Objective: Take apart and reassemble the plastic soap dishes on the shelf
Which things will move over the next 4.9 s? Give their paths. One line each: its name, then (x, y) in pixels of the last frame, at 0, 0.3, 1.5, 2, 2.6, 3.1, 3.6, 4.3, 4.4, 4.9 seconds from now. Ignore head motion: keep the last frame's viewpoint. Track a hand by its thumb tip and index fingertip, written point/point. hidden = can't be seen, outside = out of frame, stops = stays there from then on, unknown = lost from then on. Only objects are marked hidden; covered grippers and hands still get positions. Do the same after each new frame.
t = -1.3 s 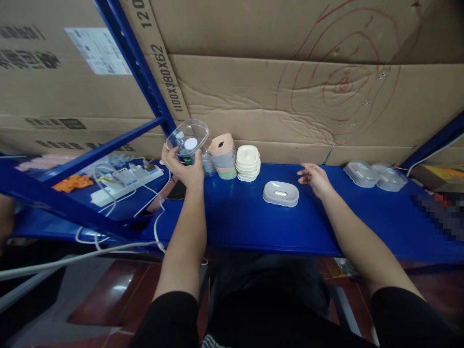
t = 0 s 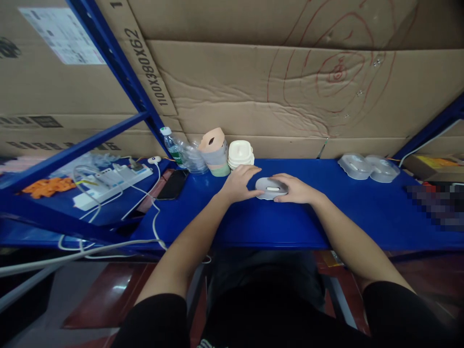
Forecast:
gray soap dish base: (270, 188) (267, 187) (266, 173) (280, 164) (197, 123) (208, 133) stops
cream soap dish insert: hidden hidden (278, 194) (278, 194) (279, 191) (275, 181) (268, 177) (237, 147) stops
left hand: (264, 192)/(262, 170) (264, 198)/(268, 172) (252, 174)/(248, 160) (266, 180)/(263, 170) (198, 145)/(187, 137) (208, 149)/(198, 140) (202, 147)/(191, 139) (211, 149)/(198, 139) (212, 150)/(200, 140) (223, 152)/(210, 140)
right hand: (274, 202)/(267, 179) (269, 200)/(262, 180) (278, 174)/(279, 168) (298, 157)/(291, 163) (290, 193)/(280, 191) (282, 196)/(280, 183) (274, 189)/(271, 188) (247, 155)/(243, 155) (248, 156)/(242, 153) (319, 158)/(329, 144)

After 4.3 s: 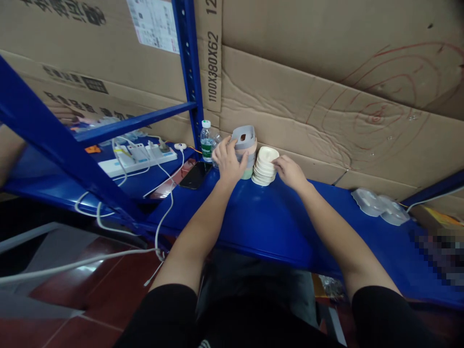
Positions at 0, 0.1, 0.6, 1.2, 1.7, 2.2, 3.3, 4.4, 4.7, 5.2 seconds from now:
clear soap dish lid: (368, 201) (368, 201) (368, 201) (360, 202) (346, 208) (300, 209) (296, 194) (222, 184) (222, 183) (232, 183)
gray soap dish base: (368, 204) (368, 204) (368, 204) (359, 205) (346, 212) (299, 212) (289, 208) (282, 203) (282, 203) (284, 200)
clear soap dish lid: (392, 210) (392, 210) (392, 210) (395, 209) (375, 208) (320, 193) (330, 195) stops
gray soap dish base: (392, 213) (392, 213) (392, 213) (395, 213) (375, 211) (320, 196) (329, 198) stops
left hand: (248, 152)/(237, 140) (249, 153)/(239, 141) (258, 158)/(249, 144) (263, 165)/(255, 151) (264, 165)/(256, 150) (273, 173)/(269, 159) (286, 191)/(289, 183) (215, 183)/(214, 181) (222, 176)/(215, 175) (277, 211)/(281, 189)
right hand: (276, 166)/(270, 165) (277, 167)/(270, 163) (339, 185)/(350, 175) (361, 197)/(373, 194) (351, 204)/(354, 204) (297, 206)/(301, 197) (310, 192)/(301, 194) (280, 216)/(278, 200) (282, 213)/(282, 212) (281, 216)/(280, 203)

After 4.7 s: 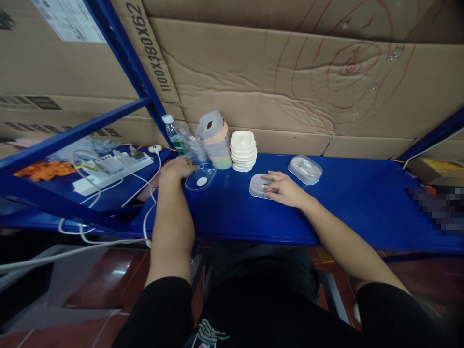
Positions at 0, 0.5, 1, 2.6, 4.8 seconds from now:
gray soap dish base: (262, 186) (264, 182) (267, 178) (268, 179) (183, 128)
cream soap dish insert: hidden hidden hidden (269, 193) (259, 186)
left hand: (200, 170)/(192, 171) (259, 195)/(261, 171) (259, 190)/(263, 171) (261, 175)/(264, 169) (178, 136)/(181, 144)
right hand: (265, 196)/(265, 194) (265, 199)/(263, 185) (265, 189)/(267, 175) (282, 168)/(280, 168) (263, 199)/(260, 183)

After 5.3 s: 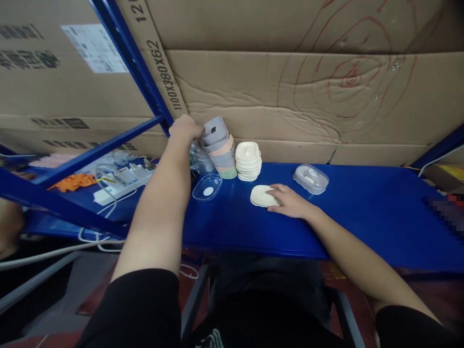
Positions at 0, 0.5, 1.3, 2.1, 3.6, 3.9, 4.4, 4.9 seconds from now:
cream soap dish insert: (265, 196) (265, 196) (264, 198) (233, 192) (222, 193) stops
clear soap dish lid: (311, 177) (311, 177) (311, 177) (292, 178) (276, 184) (198, 130) (192, 141) (190, 151)
gray soap dish base: (311, 181) (311, 181) (311, 181) (292, 182) (283, 187) stops
right hand: (268, 211)/(265, 193) (268, 211)/(265, 193) (267, 210)/(263, 184) (289, 190)/(294, 171) (293, 172)/(289, 172) (296, 169)/(293, 170) (289, 174)/(289, 175) (284, 185)/(287, 171)

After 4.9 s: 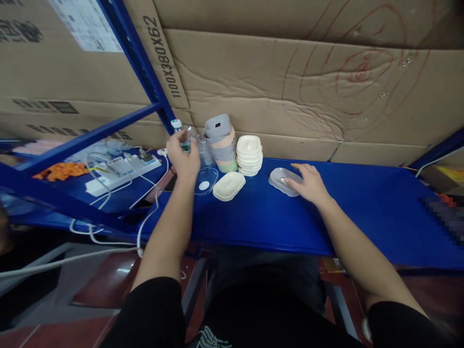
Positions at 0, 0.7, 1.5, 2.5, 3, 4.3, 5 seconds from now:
gray soap dish base: (286, 182) (272, 186) (275, 186) (285, 180) (282, 170) (228, 107) (214, 118)
left hand: (196, 142)/(188, 131) (264, 196)/(266, 173) (267, 199)/(269, 171) (274, 195)/(275, 167) (273, 193)/(266, 175) (227, 135)/(220, 130) (214, 130)/(203, 119)
right hand: (285, 180)/(289, 166) (275, 203)/(272, 182) (279, 195)/(277, 179) (303, 164)/(295, 167) (313, 159)/(295, 166) (283, 177)/(282, 169) (281, 179)/(280, 172)

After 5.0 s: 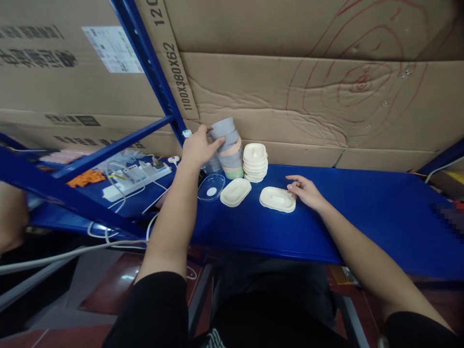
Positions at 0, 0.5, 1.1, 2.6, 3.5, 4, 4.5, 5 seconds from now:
gray soap dish base: (223, 129) (223, 127) (222, 128) (222, 128) (222, 128) (223, 128) (222, 120) (290, 157)
cream soap dish insert: (278, 199) (279, 197) (277, 196) (261, 198) (282, 198) (285, 201) (285, 203) (293, 202)
left hand: (223, 140)/(212, 130) (221, 137)/(210, 126) (202, 138)/(197, 133) (245, 170)/(242, 175) (261, 188)/(260, 187) (226, 145)/(222, 141) (217, 130)/(213, 129) (274, 163)/(268, 172)
right hand: (287, 186)/(285, 179) (282, 193)/(281, 185) (279, 206)/(275, 192) (277, 203)/(271, 192) (279, 206)/(277, 187) (282, 203)/(283, 190) (280, 205)/(280, 191) (315, 167)/(308, 159)

